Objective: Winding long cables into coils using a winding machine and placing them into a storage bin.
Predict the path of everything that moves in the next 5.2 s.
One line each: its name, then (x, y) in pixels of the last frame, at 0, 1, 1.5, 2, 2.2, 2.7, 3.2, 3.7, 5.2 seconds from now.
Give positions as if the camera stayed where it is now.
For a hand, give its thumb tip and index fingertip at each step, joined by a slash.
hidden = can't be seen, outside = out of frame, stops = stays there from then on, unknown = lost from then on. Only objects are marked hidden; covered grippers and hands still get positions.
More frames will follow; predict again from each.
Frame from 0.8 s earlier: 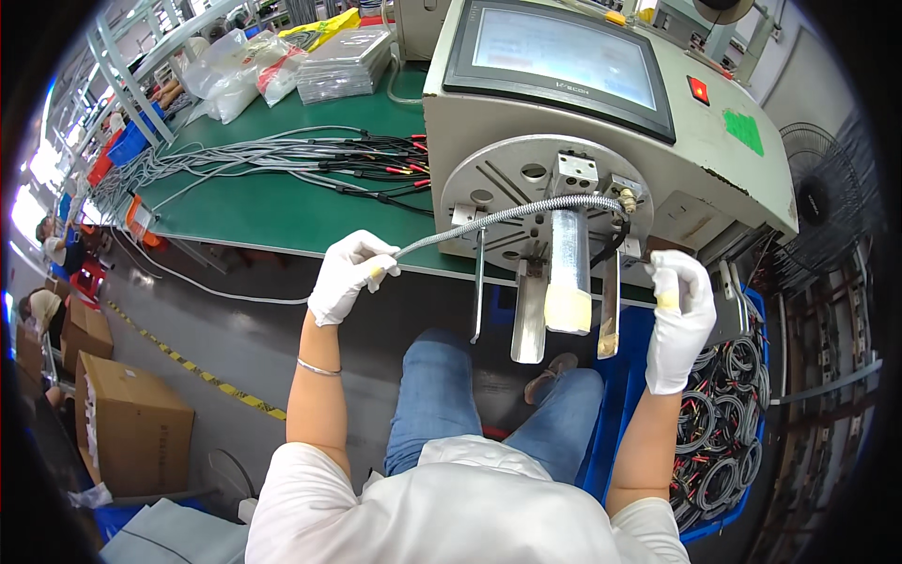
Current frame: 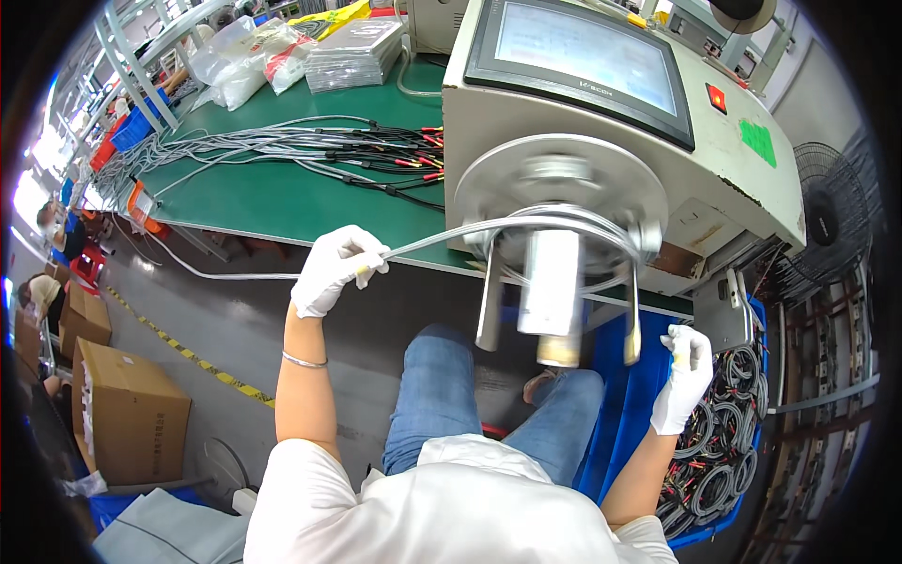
grey braided cable: (528, 221) (550, 271) (552, 271) (559, 267) (561, 259) (531, 435) (639, 410) (651, 404) (745, 274)
left hand: (378, 260)/(377, 255) (386, 308)/(379, 304) (411, 306)/(411, 294) (500, 329)/(475, 216) (530, 303)/(474, 204) (500, 411)/(522, 368) (610, 432)/(609, 421) (648, 404)/(641, 402) (736, 263)/(725, 250)
right hand: (684, 334)/(678, 330) (686, 338)/(681, 336) (685, 331)/(679, 330) (616, 334)/(676, 250) (583, 312)/(667, 206) (563, 442)/(580, 407) (645, 393)/(656, 388) (663, 404)/(669, 401) (737, 269)/(740, 261)

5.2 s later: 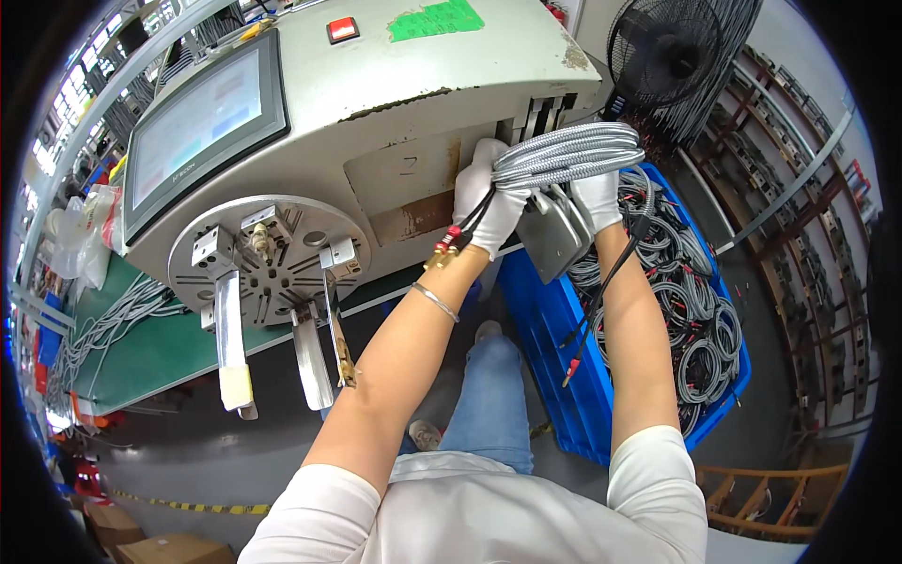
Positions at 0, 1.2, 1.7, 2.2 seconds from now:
grey braided cable: (567, 158) (528, 341) (510, 339) (508, 360)
left hand: (529, 159)/(511, 154) (506, 368)/(502, 331) (490, 359)/(490, 346) (509, 377)/(501, 385)
right hand: (564, 157)/(563, 146) (558, 326)/(543, 313) (533, 341)/(527, 317) (524, 345)/(510, 330)

